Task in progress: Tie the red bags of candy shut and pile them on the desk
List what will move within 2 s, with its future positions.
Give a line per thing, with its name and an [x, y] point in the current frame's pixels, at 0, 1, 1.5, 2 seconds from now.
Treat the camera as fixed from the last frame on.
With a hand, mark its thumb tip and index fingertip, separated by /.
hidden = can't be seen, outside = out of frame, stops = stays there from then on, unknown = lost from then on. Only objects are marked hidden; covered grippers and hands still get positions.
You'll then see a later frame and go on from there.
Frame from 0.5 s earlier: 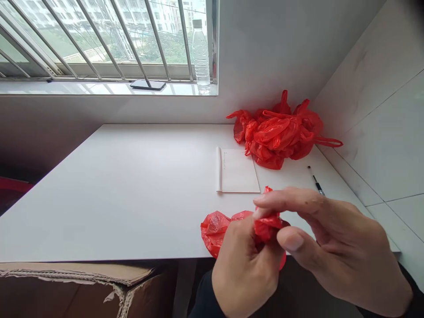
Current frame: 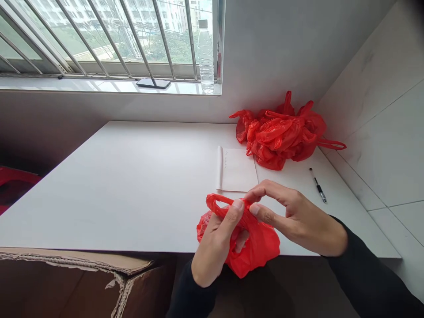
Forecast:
red plastic bag of candy: [246, 240] [252, 244] [255, 251] [240, 232]
left hand: [242, 200]/[247, 232] [252, 233]/[250, 223] [232, 221]/[248, 206] [203, 237]/[204, 214]
right hand: [253, 208]/[251, 205] [262, 210]/[240, 195] [244, 213]/[236, 214] [272, 203]/[264, 205]

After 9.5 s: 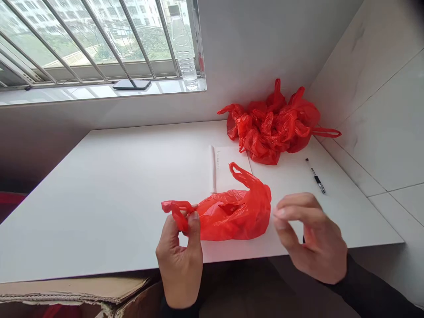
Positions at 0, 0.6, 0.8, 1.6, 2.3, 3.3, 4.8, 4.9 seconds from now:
red plastic bag of candy: [232, 215] [225, 224] [229, 232] [223, 227] [228, 226] [230, 219] [234, 252] [233, 257]
left hand: [195, 216]/[197, 217] [191, 217]/[192, 219] [207, 219]/[206, 222] [204, 221]/[202, 213] [212, 224]/[216, 227] [194, 241]/[186, 216] [154, 220]/[144, 195] [144, 215]/[143, 198]
right hand: [273, 216]/[271, 208] [256, 240]/[262, 251] [254, 223]/[248, 205] [251, 230]/[233, 230] [268, 217]/[259, 224] unknown

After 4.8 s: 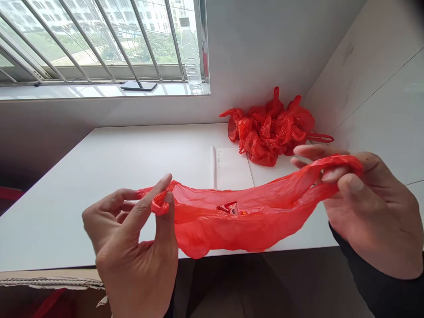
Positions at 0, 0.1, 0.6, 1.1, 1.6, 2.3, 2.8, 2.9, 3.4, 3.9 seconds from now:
red plastic bag of candy: [238, 221] [238, 225] [260, 226] [260, 221] [254, 226] [259, 235] [251, 231] [247, 232] [252, 236] [239, 224]
left hand: [170, 199]/[163, 177] [162, 193]/[161, 180] [260, 210]/[260, 224] [291, 255]/[275, 236] [239, 191]/[250, 208] [248, 211]/[254, 222] [237, 197]/[249, 209] [237, 196]/[248, 206] [219, 216]/[248, 195] [204, 229]/[206, 204]
right hand: [337, 176]/[328, 183] [334, 172]/[327, 175] [257, 194]/[259, 192] [256, 220]/[262, 221] [262, 196]/[260, 191] [256, 216]/[252, 198] [262, 207]/[260, 201] [261, 226]/[260, 218] [242, 196]/[230, 195] [267, 182]/[269, 192]

